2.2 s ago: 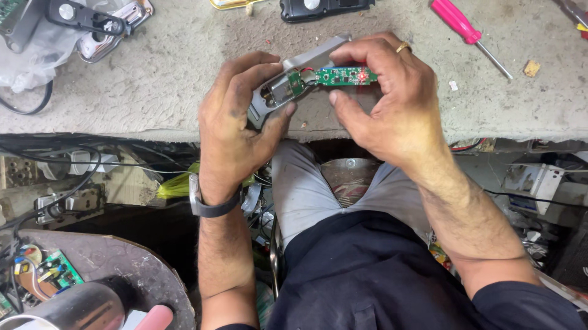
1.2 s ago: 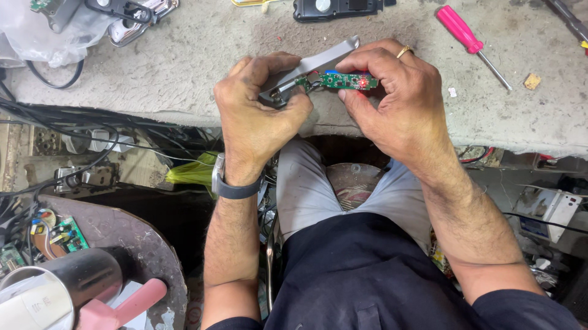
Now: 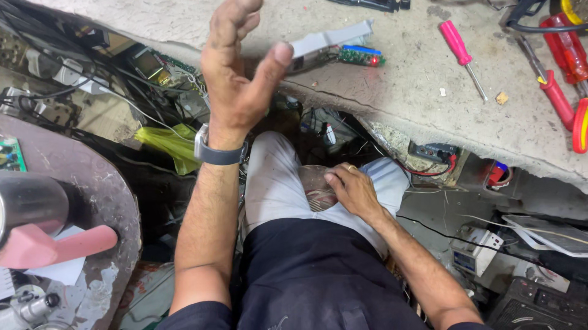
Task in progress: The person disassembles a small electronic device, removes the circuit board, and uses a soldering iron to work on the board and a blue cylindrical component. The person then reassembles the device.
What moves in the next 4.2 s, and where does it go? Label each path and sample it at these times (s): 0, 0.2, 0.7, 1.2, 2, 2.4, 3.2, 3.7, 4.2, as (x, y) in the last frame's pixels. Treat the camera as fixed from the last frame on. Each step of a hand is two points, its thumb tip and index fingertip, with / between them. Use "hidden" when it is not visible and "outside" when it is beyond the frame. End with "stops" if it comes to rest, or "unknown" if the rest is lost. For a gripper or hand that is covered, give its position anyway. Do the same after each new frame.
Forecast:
left hand: (291, 49)/(262, 2) (300, 83)/(262, 25) (290, 191)/(284, 179) (290, 189)/(285, 185) (297, 149)/(286, 140) (325, 165)/(305, 123) (289, 179)/(302, 157) (299, 173)/(310, 152) (312, 185)/(327, 162)
right hand: (323, 174)/(325, 171) (324, 163)/(326, 161) (340, 148)/(361, 151) (356, 138)/(372, 129) (287, 125)/(310, 120) (286, 161)/(294, 145) (427, 196)/(412, 169) (515, 138)/(528, 154) (481, 121)/(523, 147)

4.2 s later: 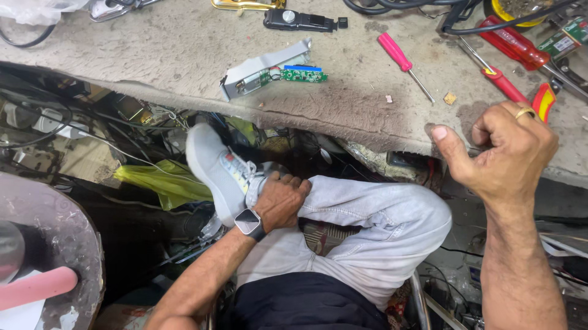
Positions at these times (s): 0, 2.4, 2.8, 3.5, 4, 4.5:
silver hair trimmer body: (254, 75) (221, 92) (266, 31) (284, 60) stops
green circuit board with blue battery: (304, 74) (292, 85) outside (264, 6) (269, 5) (269, 3)
soldering iron with grey-blue handle: hidden outside outside (575, 115) (444, 86) (378, 65)
left hand: (291, 211)/(303, 187) (275, 83)/(294, 82) outside outside outside outside
right hand: (436, 128)/(483, 150) outside outside (540, 19)/(537, 22) (460, 96)/(467, 81) (374, 79)/(388, 63)

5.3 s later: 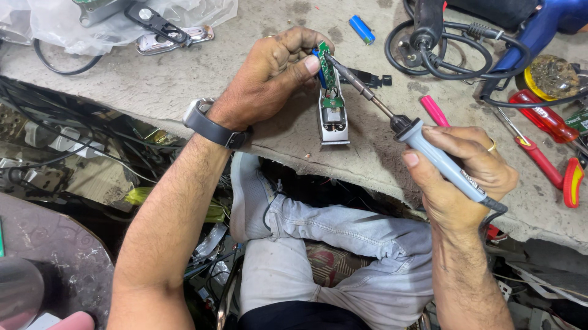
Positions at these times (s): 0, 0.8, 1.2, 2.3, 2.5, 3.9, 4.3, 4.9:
silver hair trimmer body: (333, 114) (335, 114) (335, 114) (333, 114) (332, 114) (345, 113) (348, 113) (374, 125)
green circuit board with blue battery: (325, 66) (326, 67) (326, 65) (326, 70) (325, 70) (338, 74) (345, 74) (368, 77)
soldering iron with grey-blue handle: (419, 138) (414, 141) (410, 143) (410, 141) (409, 142) (424, 140) (432, 142) (532, 165)
left hand: (318, 62)/(330, 50) (319, 62)/(330, 48) (319, 61)/(330, 46) (316, 61)/(325, 51) (315, 62)/(322, 55) (326, 65)/(327, 55) (329, 64)/(333, 58) outside
right hand: (407, 152)/(427, 136) (403, 155)/(424, 136) (397, 158)/(421, 137) (400, 158)/(422, 138) (398, 158)/(420, 136) (415, 157)/(437, 138) (424, 157)/(445, 140) (534, 185)/(544, 168)

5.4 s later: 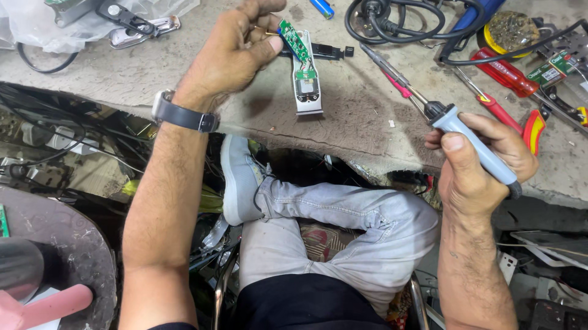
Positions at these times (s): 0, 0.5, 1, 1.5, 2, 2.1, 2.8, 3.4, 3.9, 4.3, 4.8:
silver hair trimmer body: (307, 85) (312, 84) (319, 85) (326, 82) (329, 85) stops
green circuit board with blue battery: (294, 41) (312, 38) (324, 34) (337, 33) (342, 30) (343, 29) stops
soldering iron with grey-blue handle: (450, 124) (434, 123) (451, 96) (527, 50) (498, 50) (498, 47) (476, 45) (482, 36) (480, 30) stops
left hand: (283, 45)/(289, 4) (309, 37)/(326, 9) (315, 29)/(318, 32) (326, 43)/(328, 3) (337, 36)/(328, 21) (338, 33)/(328, 19) (338, 32)/(329, 30) (338, 30)/(331, 23) stops
right hand: (455, 136)/(462, 124) (433, 137)/(447, 122) (441, 115)/(466, 102) (553, 66)/(559, 54) (515, 74)/(537, 53) (517, 68)/(538, 46) (494, 60)/(520, 43) (502, 46)/(512, 33) (501, 41)/(516, 26) (499, 42)/(512, 28) (499, 38)/(510, 25)

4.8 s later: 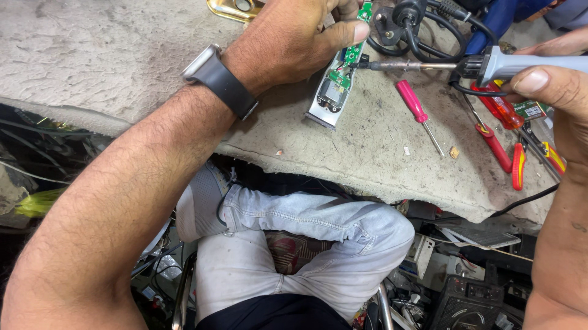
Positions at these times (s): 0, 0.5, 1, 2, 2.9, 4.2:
silver hair trimmer body: (333, 93) (332, 92) (332, 91) (328, 91) (330, 90) (314, 91)
green circuit board with blue battery: (359, 31) (361, 33) (360, 33) (361, 37) (366, 47) (349, 56)
soldering iron with grey-blue handle: (501, 65) (503, 67) (500, 67) (489, 88) outside (429, 37)
left hand: (363, 31)/(345, 25) (365, 35)/(349, 26) (364, 37)/(349, 26) (351, 44)/(363, 11) (349, 55)/(354, 15) (364, 39)/(364, 12)
right hand: (528, 82)/(532, 68) (530, 83)/(532, 71) (528, 85)/(534, 71) (501, 109)/(528, 96) (569, 95)/(587, 40) (362, 68)/(438, 28)

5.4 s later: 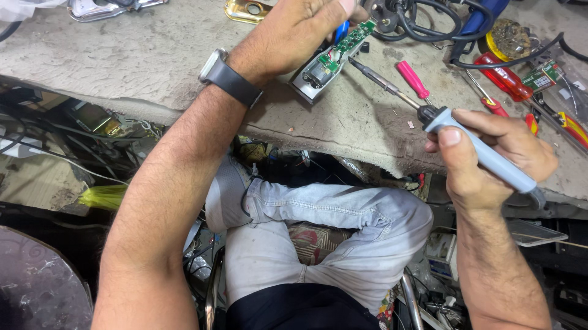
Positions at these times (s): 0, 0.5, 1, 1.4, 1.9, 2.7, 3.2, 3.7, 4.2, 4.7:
green circuit board with blue battery: (352, 40) (355, 37) (357, 35) (356, 35) (362, 24) (348, 16) (348, 14) (349, 17) (348, 18) (341, 18)
soldering iron with grey-blue handle: (448, 124) (442, 109) (442, 107) (445, 91) (439, 81) (436, 74) (426, 71) (420, 66) (418, 66) (414, 72)
left hand: (352, 8)/(364, 12) (355, 7)/(362, 10) (355, 11)/(359, 7) (368, 25)/(367, 12) (369, 30)/(347, 23) (352, 13)/(341, 6) (352, 15)/(340, 7) (351, 21)/(336, 19) (352, 25)/(337, 21) (346, 26)/(335, 19)
right hand: (453, 129)/(461, 116) (442, 108)/(452, 100) (445, 107)/(455, 98) (443, 105)/(456, 87) (433, 89)/(449, 66) (434, 85)/(447, 66) (419, 84)/(438, 62) (410, 80)/(430, 54) (411, 84)/(426, 51) (406, 80)/(423, 56)

